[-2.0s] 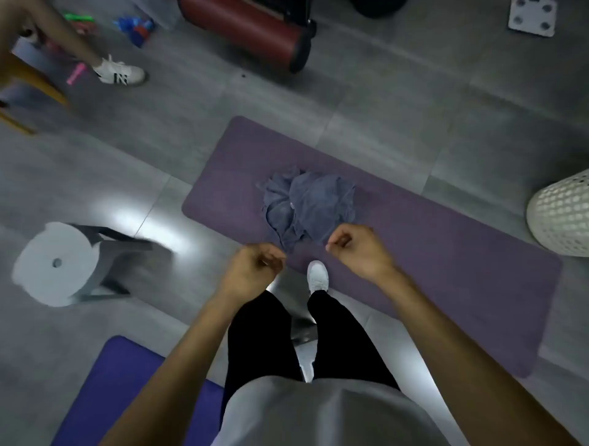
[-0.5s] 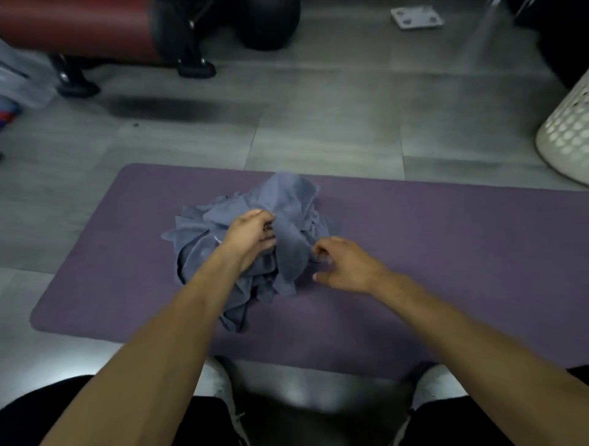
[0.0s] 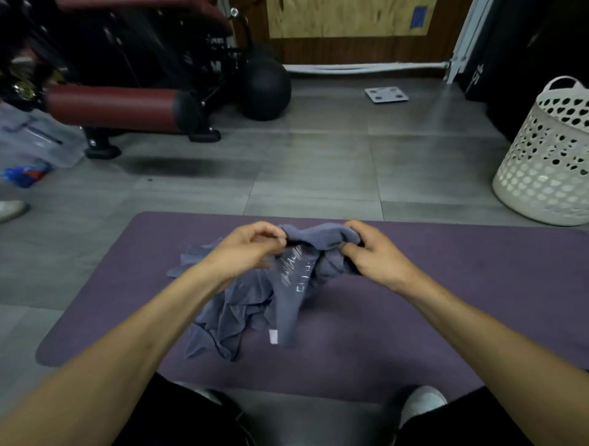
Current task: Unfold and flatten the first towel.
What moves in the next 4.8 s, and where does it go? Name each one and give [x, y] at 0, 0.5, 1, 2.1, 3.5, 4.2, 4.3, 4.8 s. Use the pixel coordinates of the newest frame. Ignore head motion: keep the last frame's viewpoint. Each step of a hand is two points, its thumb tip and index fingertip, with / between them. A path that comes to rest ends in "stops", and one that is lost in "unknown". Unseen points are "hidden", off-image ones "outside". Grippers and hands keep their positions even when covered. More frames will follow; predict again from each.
gray towel with white logo: [302, 267] [336, 269] [324, 245] [330, 267] [332, 268] [351, 284] [355, 286] [336, 261]
left hand: [287, 244]/[288, 236] [328, 217]/[327, 221] [319, 214]/[317, 214] [324, 216]/[325, 219] [314, 211]/[309, 216] [345, 245]/[339, 220] [350, 233]/[348, 228] [311, 198]/[315, 201]
right hand: [344, 243]/[338, 243] [363, 217]/[358, 222] [373, 211]/[376, 217] [351, 214]/[351, 228] [373, 248]/[378, 250] [358, 234]/[363, 236] [350, 230]/[357, 231] [352, 231]/[361, 238]

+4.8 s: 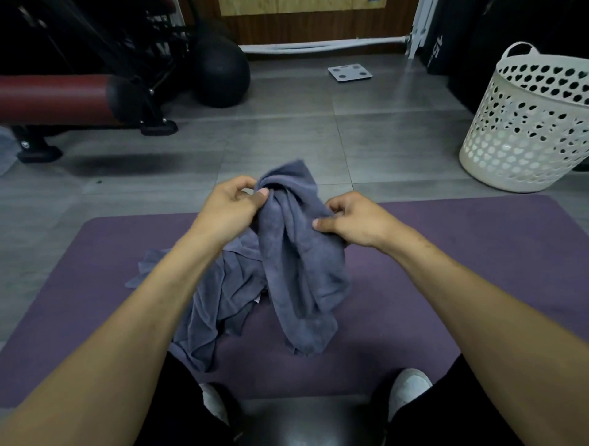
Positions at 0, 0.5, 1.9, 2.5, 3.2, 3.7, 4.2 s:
gray towel with white logo: [302, 257] [301, 278] [303, 260] [311, 255] [304, 284] [307, 256] [303, 178]
left hand: [265, 189]/[270, 192] [306, 231]/[298, 225] [294, 213]/[295, 212] [262, 193]/[271, 197] [308, 226]/[303, 222] [248, 218]/[251, 209] [188, 38]/[188, 32]
right hand: [315, 223]/[326, 229] [312, 204]/[310, 203] [307, 234]/[329, 221] [342, 240]/[345, 232] [317, 224]/[322, 217] [397, 190]/[393, 202] [494, 11]/[473, 20]

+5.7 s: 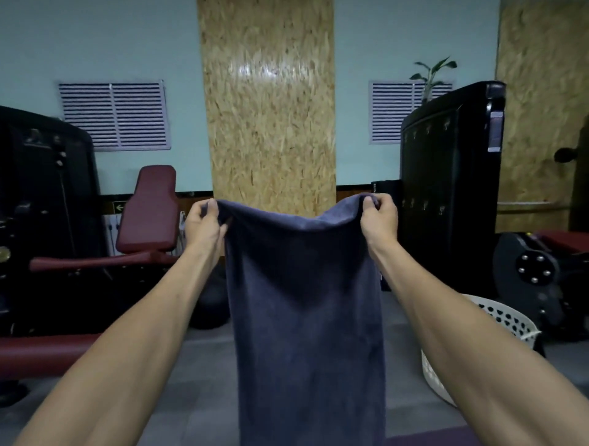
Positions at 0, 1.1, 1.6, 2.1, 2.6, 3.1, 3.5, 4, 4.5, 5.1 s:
gray towel with white logo: [306, 340] outside outside outside outside outside outside outside outside outside
left hand: [213, 202]/[220, 205] outside outside outside outside outside outside outside outside outside
right hand: [370, 198]/[365, 197] outside outside outside outside outside outside outside outside outside

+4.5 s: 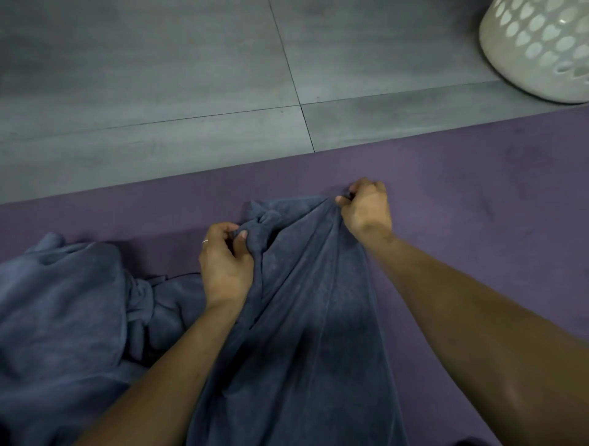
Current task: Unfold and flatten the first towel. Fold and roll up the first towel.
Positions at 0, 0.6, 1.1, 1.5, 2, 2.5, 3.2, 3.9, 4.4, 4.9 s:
gray towel with white logo: [304, 331] [296, 406] hidden hidden hidden hidden outside [377, 420] [358, 360] [354, 357]
left hand: [239, 231]/[239, 230] [210, 244]/[215, 262] unknown
right hand: [342, 194]/[350, 193] [400, 232]/[400, 229] unknown

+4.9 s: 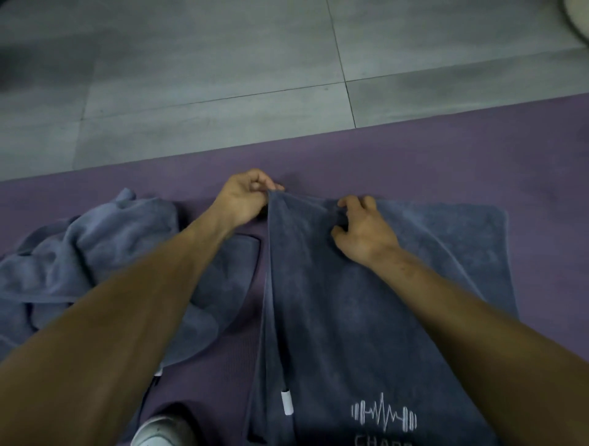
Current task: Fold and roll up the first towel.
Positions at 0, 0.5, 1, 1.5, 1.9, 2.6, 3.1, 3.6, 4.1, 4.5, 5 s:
gray towel with white logo: [377, 326] [376, 325] [375, 325] [380, 326] [378, 321] [407, 386] [396, 395] [390, 393] [387, 390] [388, 376] [400, 376]
left hand: [266, 198]/[272, 194] [262, 200]/[264, 192] [266, 207]/[262, 204] [294, 200]/[295, 186] [404, 247]/[400, 208] [368, 408]/[374, 402] outside outside outside outside outside
right hand: [335, 226]/[339, 204] [335, 225]/[340, 204] [325, 222]/[328, 203] [435, 211]/[429, 198] [485, 218]/[493, 208] [448, 399]/[473, 416] outside outside outside outside outside

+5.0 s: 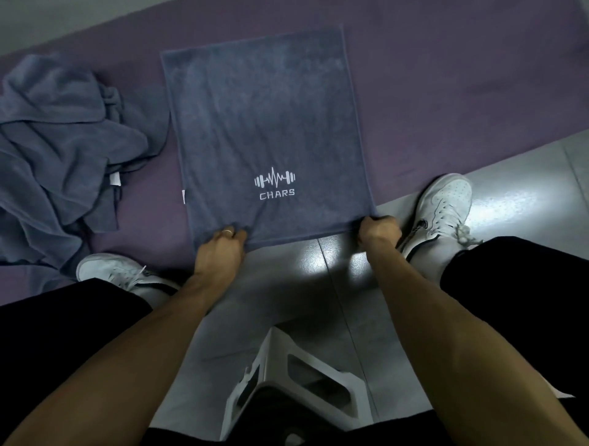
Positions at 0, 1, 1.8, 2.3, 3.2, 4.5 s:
gray towel with white logo: [269, 140] [266, 139] [269, 174] [253, 125] [268, 127] [265, 122]
left hand: [237, 244]/[241, 229] [233, 247]/[243, 225] [207, 268]/[216, 256] [150, 128]/[163, 123] [252, 79]/[242, 78] [296, 93]/[289, 70]
right hand: [365, 218]/[364, 223] [356, 234]/[354, 217] [377, 231]/[382, 218] [363, 118]/[380, 97] [293, 76]/[301, 67] [319, 96]/[324, 77]

